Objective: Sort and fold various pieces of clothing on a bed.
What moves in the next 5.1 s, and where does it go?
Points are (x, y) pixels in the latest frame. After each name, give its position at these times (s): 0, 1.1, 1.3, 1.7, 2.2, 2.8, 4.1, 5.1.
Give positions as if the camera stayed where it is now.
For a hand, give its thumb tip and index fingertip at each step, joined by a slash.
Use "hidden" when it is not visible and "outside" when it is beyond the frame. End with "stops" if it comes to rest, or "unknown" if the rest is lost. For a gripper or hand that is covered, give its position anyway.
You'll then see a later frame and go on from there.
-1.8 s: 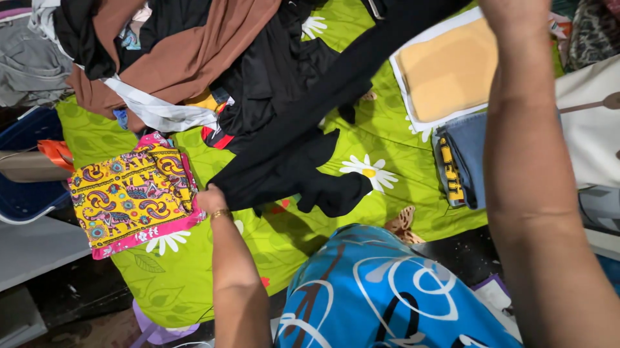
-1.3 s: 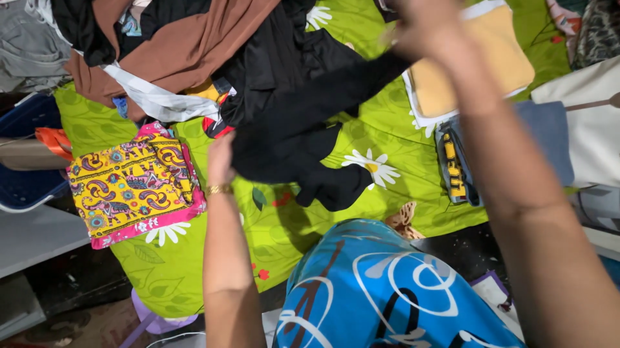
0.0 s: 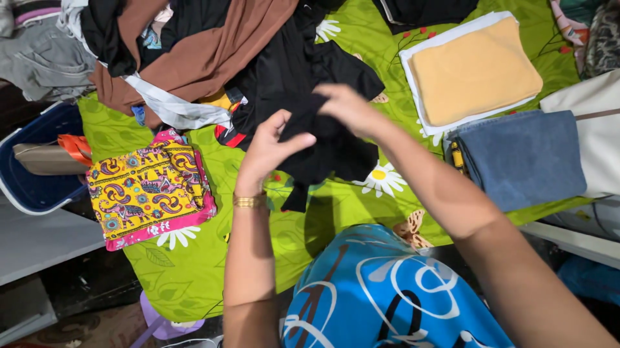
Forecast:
black garment: (325, 145) (339, 139) (315, 146) (325, 161) (342, 143) (327, 159) (348, 151) (343, 149)
left hand: (304, 136)/(303, 117) (313, 155)/(316, 142) (276, 117)/(295, 108) (300, 142)/(308, 126) (327, 172)/(325, 144) (308, 142)/(309, 127) (323, 142)/(320, 130) (308, 134)/(316, 137)
right hand: (315, 117)/(303, 106) (353, 106)/(339, 93) (337, 163)/(335, 151) (342, 150)/(336, 135) (359, 121)/(341, 121) (349, 166)/(336, 152) (367, 140)/(340, 137) (348, 140)/(333, 141)

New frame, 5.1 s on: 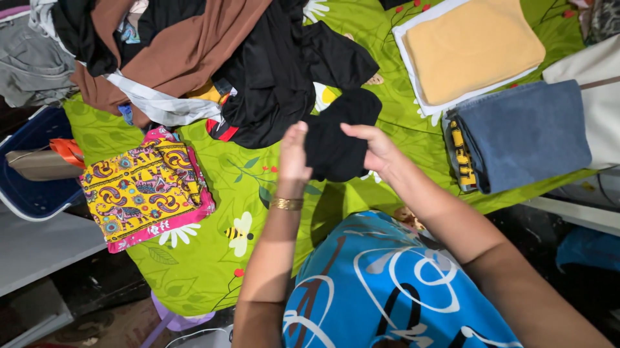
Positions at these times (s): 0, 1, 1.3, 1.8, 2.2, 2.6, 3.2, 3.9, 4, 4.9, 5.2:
black garment: (339, 137) (339, 136) (344, 135) (342, 136) (346, 135) (340, 137) (331, 106) (337, 113) (334, 118) (336, 124) (309, 121)
left hand: (302, 124)/(310, 127) (307, 117)/(315, 123) (310, 123)/(315, 122) (311, 123)/(314, 121) (317, 132)/(315, 127) (298, 116)/(295, 126) (149, 78)/(147, 81) (310, 125)/(311, 112) (283, 122)/(288, 114) (275, 131)/(282, 122) (213, 121)/(221, 116)
right hand: (344, 128)/(328, 129) (346, 131)/(328, 133) (352, 123)/(336, 123) (347, 132)/(337, 123) (359, 138)/(344, 133) (350, 126)/(338, 120) (415, 76)/(393, 72) (380, 99)/(364, 91) (404, 94)/(387, 86) (401, 58)/(359, 67) (392, 100)/(396, 89)

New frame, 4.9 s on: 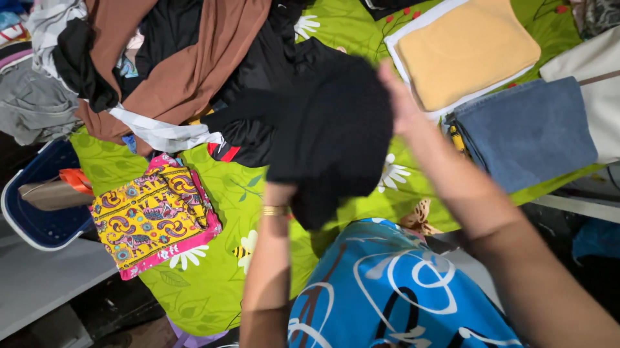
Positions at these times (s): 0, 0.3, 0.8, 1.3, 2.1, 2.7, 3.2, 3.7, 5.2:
black garment: (331, 130) (305, 129) (351, 131) (356, 134) (305, 90) (264, 23) (288, 29) outside (298, 165)
left hand: (273, 141)/(280, 133) (211, 135)/(219, 130) (322, 128)/(320, 107) (336, 104)/(332, 95) (176, 60)/(176, 63) (47, 10)/(42, 28) (51, 21)/(44, 14) outside (248, 223)/(246, 224)
right hand: (386, 62)/(348, 74) (385, 104)/(388, 93) (326, 93)/(326, 84) (345, 92)/(336, 79) (396, 85)/(397, 40) unknown

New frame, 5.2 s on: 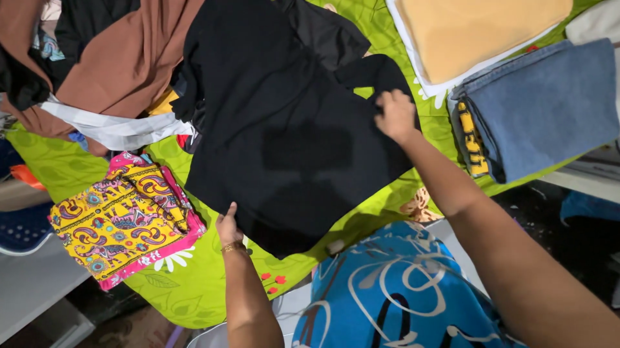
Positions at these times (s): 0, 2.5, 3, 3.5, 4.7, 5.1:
black garment: (286, 135) hidden outside outside (335, 150) (328, 141)

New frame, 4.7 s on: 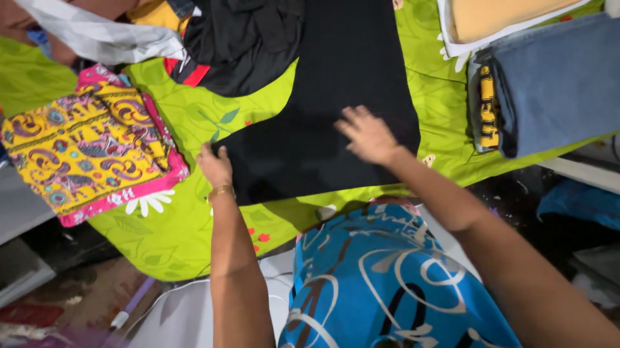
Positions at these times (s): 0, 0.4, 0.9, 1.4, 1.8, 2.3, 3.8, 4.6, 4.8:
black garment: (334, 116) (329, 104) (335, 89) (331, 53) (334, 21) (323, 12) (354, 50) (330, 98) (328, 99)
left hand: (223, 148)/(209, 142) (224, 137)/(219, 125) (316, 46)/(314, 34) outside outside outside outside (324, 156)/(316, 148) (323, 155)/(317, 162)
right hand: (349, 149)/(337, 124) (330, 155)/(320, 135) (354, 84)/(360, 68) (356, 36)/(357, 29) outside outside outside (382, 142)/(392, 138) (385, 149)/(393, 142)

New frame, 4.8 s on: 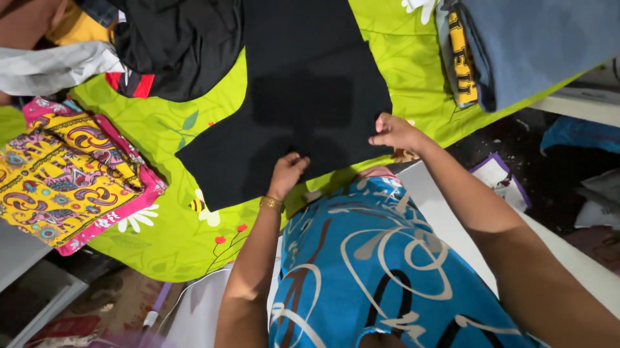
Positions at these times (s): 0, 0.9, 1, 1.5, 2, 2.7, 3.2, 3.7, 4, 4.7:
black garment: (300, 102) (305, 79) (300, 76) (294, 45) (303, 127) (306, 133) (305, 125) (330, 119) (343, 113) (372, 100)
left hand: (308, 158)/(304, 165) (258, 16)/outside (252, 1)/outside (241, 5)/(220, 20) (309, 153)/(299, 148) (324, 171)/(318, 170) (236, 172)/(198, 169) (316, 152)/(297, 136) (312, 135)/(303, 128) (359, 141)/(357, 105)
right hand: (371, 142)/(380, 132) (324, 8)/(335, 4) outside outside (353, 132)/(360, 130) (354, 138)/(360, 141) (329, 166)/(326, 150) (353, 109)/(336, 116) (385, 104)/(384, 100) (380, 120)/(357, 121)

